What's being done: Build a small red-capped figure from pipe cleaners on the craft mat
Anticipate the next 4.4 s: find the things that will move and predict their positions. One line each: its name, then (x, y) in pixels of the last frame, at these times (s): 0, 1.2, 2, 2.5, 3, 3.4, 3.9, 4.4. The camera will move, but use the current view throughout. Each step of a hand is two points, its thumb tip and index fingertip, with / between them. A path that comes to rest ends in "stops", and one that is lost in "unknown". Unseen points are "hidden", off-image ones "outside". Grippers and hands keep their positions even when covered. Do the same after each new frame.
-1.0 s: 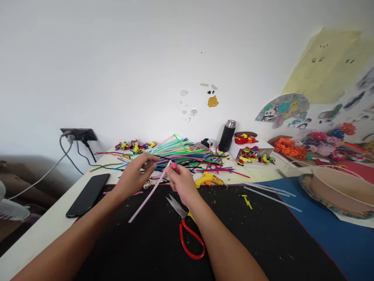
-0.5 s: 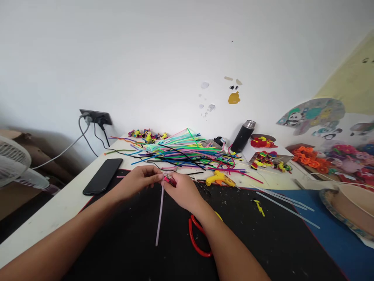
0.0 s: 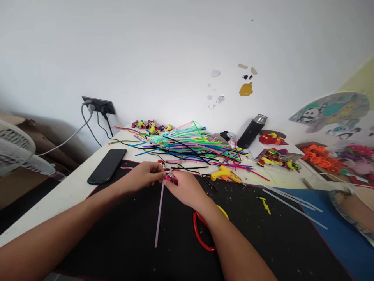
long pale pink pipe cleaner: (160, 211) (172, 221) (175, 210) stops
pink lighter: (172, 179) (181, 170) (185, 166) (184, 166) (181, 169) (178, 171) stops
left hand: (170, 177)/(163, 179) (167, 195)/(167, 199) (171, 169)/(171, 171) (170, 168)/(170, 171) (168, 170)/(166, 172) stops
right hand: (166, 180)/(172, 185) (172, 169)/(179, 177) (176, 165)/(181, 172) (175, 165)/(180, 173) (173, 169)/(177, 175) (169, 172)/(177, 179) (170, 170)/(175, 176) (168, 171)/(173, 177)

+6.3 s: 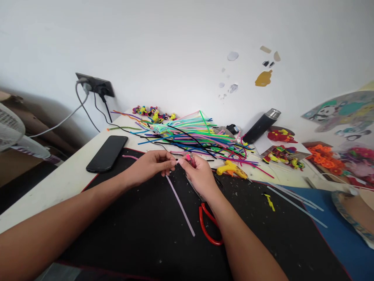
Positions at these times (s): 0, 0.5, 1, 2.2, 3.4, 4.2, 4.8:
pink lighter: hidden hidden (185, 162) (182, 167) (183, 168) (182, 168) (179, 171)
left hand: (180, 163)/(174, 167) (180, 164)/(174, 169) (173, 154)/(168, 159) (176, 160)/(170, 166) stops

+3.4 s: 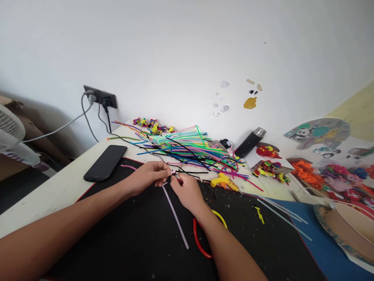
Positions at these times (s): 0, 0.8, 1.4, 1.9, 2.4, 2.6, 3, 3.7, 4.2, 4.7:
pink lighter: (179, 179) (179, 179) (176, 182) (177, 181) (177, 181) (178, 180) (180, 178) (184, 174) (185, 171) (187, 170)
right hand: (172, 178)/(175, 188) (172, 177)/(176, 186) (169, 182)/(171, 191) (171, 180)/(172, 188) (171, 179)/(174, 188) (171, 179)/(175, 188) (173, 177)/(176, 187) (174, 172)/(180, 180) (176, 170)/(175, 173) (177, 170)/(176, 172)

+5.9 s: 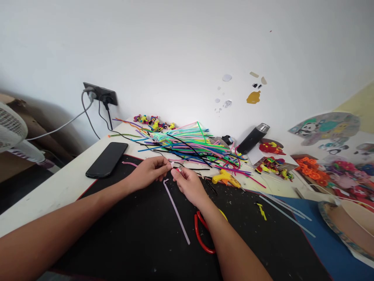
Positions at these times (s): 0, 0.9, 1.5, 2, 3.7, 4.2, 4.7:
left hand: (174, 166)/(169, 172) (176, 168)/(169, 174) (176, 169)/(169, 176) (176, 170)/(169, 175) (175, 168)/(169, 173) (175, 173)/(170, 178) (174, 166)/(171, 172)
right hand: (172, 170)/(175, 181) (171, 176)/(177, 186) (170, 176)/(176, 186) (170, 175)/(177, 185) (177, 167)/(176, 170) (176, 168)/(175, 169) (177, 167)/(179, 171)

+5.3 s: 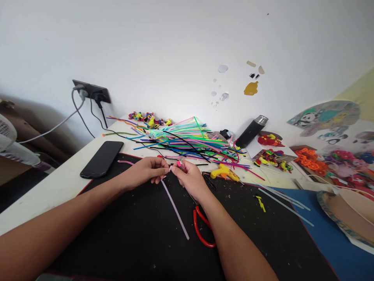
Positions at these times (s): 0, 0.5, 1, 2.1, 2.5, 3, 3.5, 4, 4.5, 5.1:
long pale pink pipe cleaner: (175, 208) (175, 208) (175, 208) (179, 202) (179, 203) (180, 202) (182, 189) (170, 164) (129, 137) (154, 132)
pink lighter: (181, 165) (181, 168) (178, 172) (180, 170) (178, 176) (175, 179) (178, 176) (185, 166) (166, 182) (174, 185)
tiny pale pink pipe cleaner piece: (171, 167) (171, 172) (170, 176) stops
left hand: (173, 170)/(167, 173) (168, 170)/(163, 171) (160, 181)/(162, 183) (167, 176)/(166, 175) (166, 176)/(170, 173) (165, 175)/(165, 175) (165, 174)/(161, 174) (153, 162)/(149, 164) (125, 137)/(120, 141) (149, 139)/(146, 140)
right hand: (171, 166)/(174, 170) (173, 170)/(177, 175) (173, 174)/(178, 178) (175, 171)/(181, 176) (172, 180)/(179, 181) (169, 185)/(177, 184) (167, 181)/(178, 185) (174, 167)/(183, 175) (159, 185)/(163, 184) (199, 219)/(200, 205)

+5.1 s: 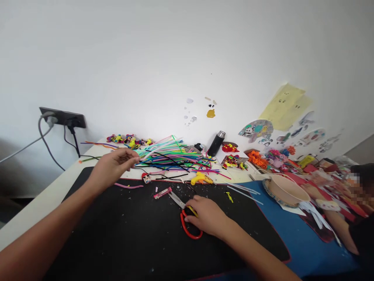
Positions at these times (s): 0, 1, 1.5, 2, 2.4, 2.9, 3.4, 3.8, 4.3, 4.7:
long pale pink pipe cleaner: (151, 154) (189, 161) (198, 174) (198, 172) (200, 174) (208, 186) stops
red and yellow handled scissors: (186, 211) (194, 215) (191, 215) (178, 209) (175, 200) stops
left hand: (141, 159)/(137, 160) (169, 161)/(165, 158) (173, 163)/(166, 161) (171, 165)/(163, 162) (170, 167)/(165, 163) (173, 172)/(169, 169) (173, 174)/(170, 171) (174, 177)/(173, 174) stops
right hand: (186, 218)/(185, 208) (189, 223)/(188, 211) (190, 211)/(183, 211) (180, 207)/(167, 204) (174, 192)/(165, 197) (173, 186)/(167, 193) (172, 187)/(167, 195) (173, 186)/(168, 195) stops

